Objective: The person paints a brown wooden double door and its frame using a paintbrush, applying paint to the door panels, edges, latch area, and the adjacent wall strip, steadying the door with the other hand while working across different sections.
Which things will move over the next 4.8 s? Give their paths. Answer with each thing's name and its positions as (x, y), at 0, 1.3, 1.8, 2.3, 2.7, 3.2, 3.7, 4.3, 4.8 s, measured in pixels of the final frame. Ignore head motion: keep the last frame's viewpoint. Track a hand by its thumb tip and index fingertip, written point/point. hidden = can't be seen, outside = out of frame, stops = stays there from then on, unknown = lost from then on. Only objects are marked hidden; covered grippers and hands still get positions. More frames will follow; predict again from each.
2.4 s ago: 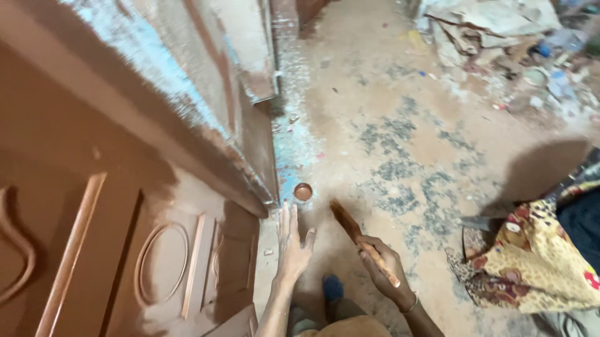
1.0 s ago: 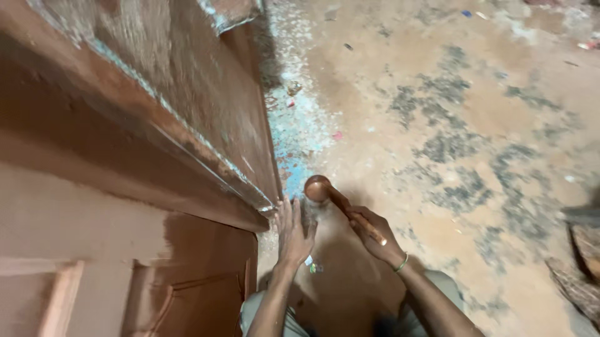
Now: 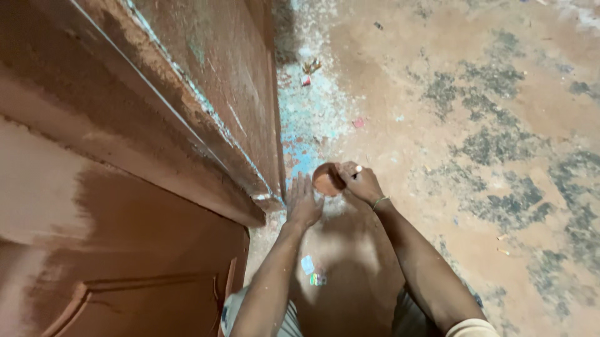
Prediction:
wide wooden-handled paintbrush: (343, 177) (331, 176) (336, 177) (352, 177) (358, 169) (395, 169) (351, 221) hidden hidden
left hand: (330, 189)/(308, 161) (316, 194)/(302, 163) (315, 191)/(303, 162) (318, 189)/(305, 156) (328, 199)/(308, 169) (332, 190)/(282, 137) outside unknown
right hand: (326, 158)/(332, 162) (316, 163)/(320, 163) (321, 162)/(326, 159) (353, 156)/(352, 158) (362, 162)/(355, 157) (430, 187)/(412, 174) (465, 248)/(384, 193) unknown

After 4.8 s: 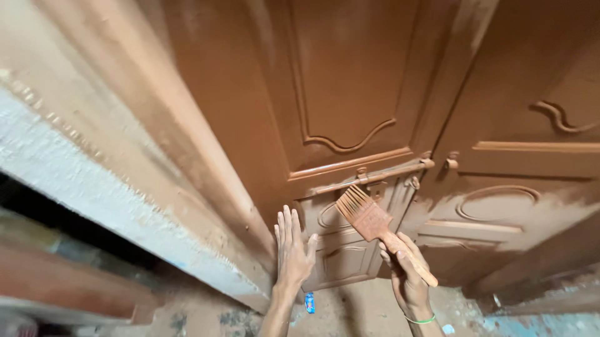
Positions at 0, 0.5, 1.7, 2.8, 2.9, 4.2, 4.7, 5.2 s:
wide wooden-handled paintbrush: (382, 231) (329, 242) (289, 242) (266, 221) (270, 242) (243, 240) (266, 283) (233, 232)
left hand: (315, 237)/(293, 212) (273, 257)/(242, 234) (257, 261)/(225, 235) (258, 266)/(225, 239) (255, 267)/(222, 240) (240, 269)/(206, 241) (225, 263)/(191, 237) (223, 235)/(190, 212)
right hand: (402, 249)/(399, 231) (348, 257)/(343, 238) (295, 257)/(292, 245) (275, 243)/(273, 228) (276, 257)/(273, 242) (258, 273)/(245, 263) (269, 294)/(263, 283) (240, 259)/(234, 250)

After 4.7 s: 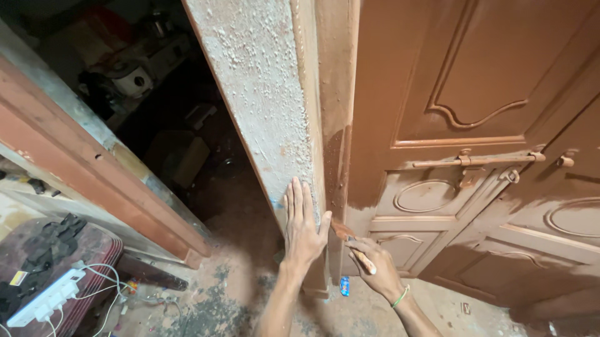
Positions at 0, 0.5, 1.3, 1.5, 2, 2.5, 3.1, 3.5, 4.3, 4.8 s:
wide wooden-handled paintbrush: (351, 243) (367, 178) (355, 194) (366, 168) (345, 237) (351, 218) (346, 226) (346, 245) (357, 158) (358, 175)
left hand: (328, 213)/(303, 184) (328, 188)/(306, 161) (327, 185)/(309, 161) (328, 185)/(308, 161) (328, 187)/(309, 162) (327, 186)/(309, 162) (328, 186)/(309, 163) (327, 187)/(310, 162) (328, 186)/(310, 161) (313, 168)/(296, 139)
right hand: (352, 254)/(348, 243) (365, 204)/(369, 193) (354, 214)/(353, 202) (362, 200)/(368, 185) (341, 249)/(339, 238) (346, 231)/(344, 219) (342, 240)/(343, 231) (340, 248)/(339, 241) (363, 189)/(354, 172) (358, 191)/(353, 179)

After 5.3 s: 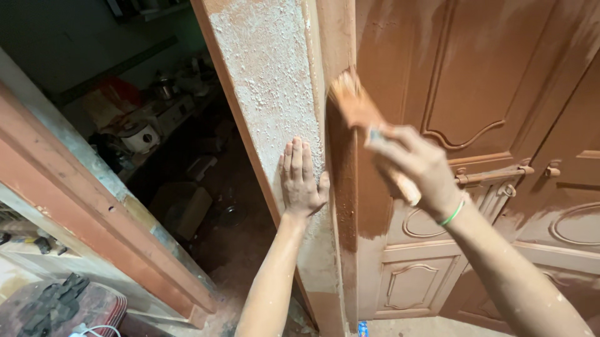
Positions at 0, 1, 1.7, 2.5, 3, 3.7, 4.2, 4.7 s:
wide wooden-handled paintbrush: (369, 129) (425, 123) (380, 189) (388, 198) (389, 135) (367, 246) (365, 226) (365, 265)
right hand: (383, 163)/(373, 145) (428, 142)/(440, 127) (381, 197)/(380, 196) (387, 205)/(390, 202) (399, 168)/(398, 149) (377, 264)/(369, 255) (368, 251)/(362, 235) (362, 272)/(358, 264)

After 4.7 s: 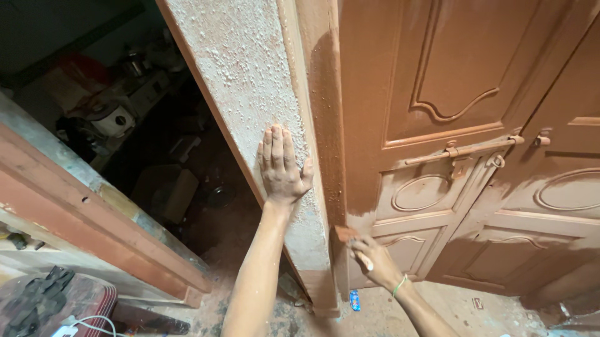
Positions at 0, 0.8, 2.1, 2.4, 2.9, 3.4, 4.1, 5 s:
wide wooden-handled paintbrush: (352, 242) (349, 253) (365, 234) (373, 199) (368, 245) (371, 219) (363, 210) (356, 210)
left hand: (307, 158)/(284, 131) (310, 179)/(287, 151) (326, 225)/(306, 201) stops
right hand: (349, 250)/(345, 241) (345, 262)/(342, 254) (364, 234)/(366, 227) (374, 210)/(375, 198) (359, 237)/(360, 233) (369, 233)/(372, 222) (363, 236)/(364, 224) (356, 232)/(354, 222)

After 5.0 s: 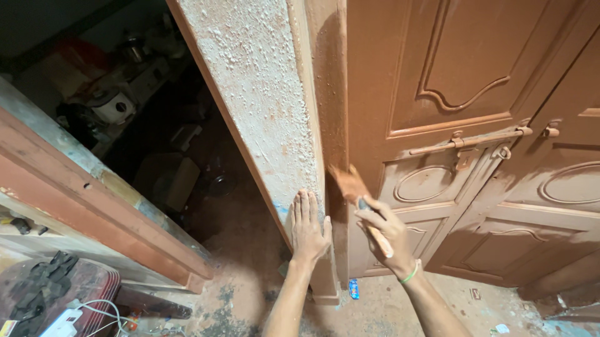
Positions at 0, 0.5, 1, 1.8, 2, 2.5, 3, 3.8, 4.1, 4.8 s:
wide wooden-handled paintbrush: (359, 199) (352, 241) (386, 239) (430, 209) (426, 213) (419, 199) (431, 189) (465, 204) (394, 233) (416, 209)
left hand: (330, 214)/(310, 186) (330, 213)/(310, 185) (347, 234)/(338, 215) (442, 232)/(439, 219) (437, 239)/(436, 225) (392, 198)/(375, 174) (394, 184)/(377, 155) (393, 187)/(377, 158) (396, 188)/(379, 161) (398, 190)/(381, 162)
right hand: (358, 222)/(357, 211) (351, 252)/(350, 244) (383, 254)/(384, 242) (442, 229)/(432, 209) (421, 224)/(419, 205) (419, 215)/(413, 188) (420, 200)/(431, 177) (449, 210)/(461, 193) (387, 230)/(380, 211) (414, 212)/(415, 196)

